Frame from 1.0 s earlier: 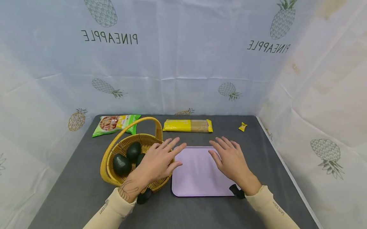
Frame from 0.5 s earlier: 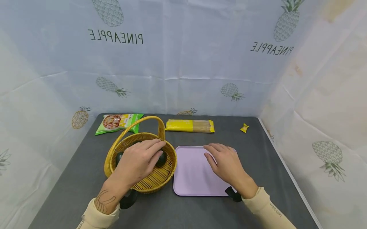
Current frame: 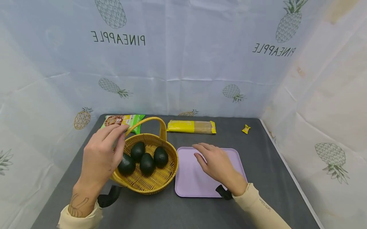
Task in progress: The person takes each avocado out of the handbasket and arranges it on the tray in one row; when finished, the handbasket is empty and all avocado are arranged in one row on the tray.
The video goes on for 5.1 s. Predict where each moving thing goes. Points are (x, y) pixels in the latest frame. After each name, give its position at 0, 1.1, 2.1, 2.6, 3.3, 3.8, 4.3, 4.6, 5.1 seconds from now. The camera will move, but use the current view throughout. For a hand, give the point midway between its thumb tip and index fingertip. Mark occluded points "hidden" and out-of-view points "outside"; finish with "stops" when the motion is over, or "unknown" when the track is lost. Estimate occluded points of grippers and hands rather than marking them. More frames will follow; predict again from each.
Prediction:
dark green avocado: (161, 157) (161, 157) (159, 156) (158, 155) (158, 156) (159, 155) (164, 153) (172, 150) (189, 150)
right hand: (193, 152) (163, 150) (153, 154) (153, 155) (151, 157) (152, 155) (157, 152) (166, 148) (183, 147)

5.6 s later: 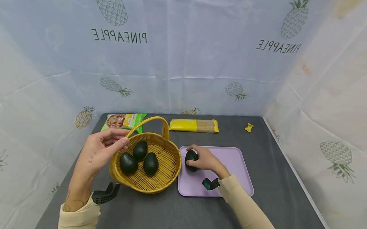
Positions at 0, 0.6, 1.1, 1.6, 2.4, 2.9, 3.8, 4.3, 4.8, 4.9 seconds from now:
dark green avocado: (192, 160) (189, 167) stops
right hand: (187, 158) (183, 164) (181, 165) (182, 163) (179, 148) (156, 147) (142, 160) (143, 164) (143, 166) (143, 167)

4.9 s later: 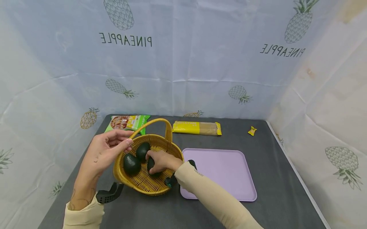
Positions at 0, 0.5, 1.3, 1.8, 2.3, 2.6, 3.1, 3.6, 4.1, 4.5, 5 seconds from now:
dark green avocado: (153, 166) (154, 165) (163, 155) (178, 149) (199, 154) (203, 159) (204, 168) (204, 170) (203, 169) (202, 166) (202, 166)
right hand: (146, 168) (148, 168) (156, 155) (173, 149) (194, 153) (200, 159) (202, 167) (201, 169) (202, 165) (203, 164) (201, 154)

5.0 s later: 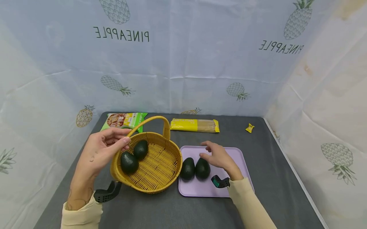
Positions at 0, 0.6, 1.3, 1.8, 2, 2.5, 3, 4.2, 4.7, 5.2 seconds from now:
dark green avocado: (140, 149) (140, 149) (140, 149) (140, 149) (140, 149) (139, 151) (140, 152) (145, 154) (148, 151) (153, 148)
right hand: (200, 152) (171, 144) (149, 143) (144, 143) (141, 144) (137, 147) (135, 151) (139, 153) (141, 150) (147, 147)

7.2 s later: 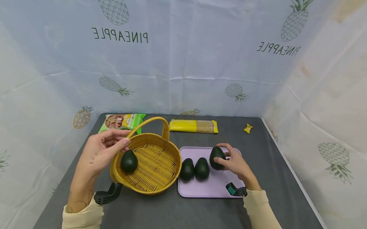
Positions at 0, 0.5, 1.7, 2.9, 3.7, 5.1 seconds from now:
dark green avocado: (217, 158) (217, 167) (215, 166) stops
right hand: (216, 154) (215, 164) (216, 164) (197, 149) (167, 149) (135, 154)

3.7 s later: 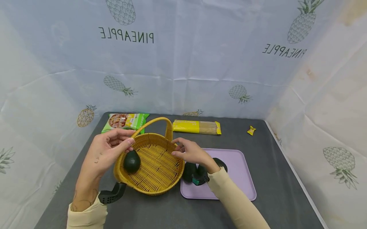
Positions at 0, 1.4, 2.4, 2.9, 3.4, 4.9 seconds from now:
right hand: (170, 150) (139, 153) (127, 155) (124, 157) (124, 160) (130, 161)

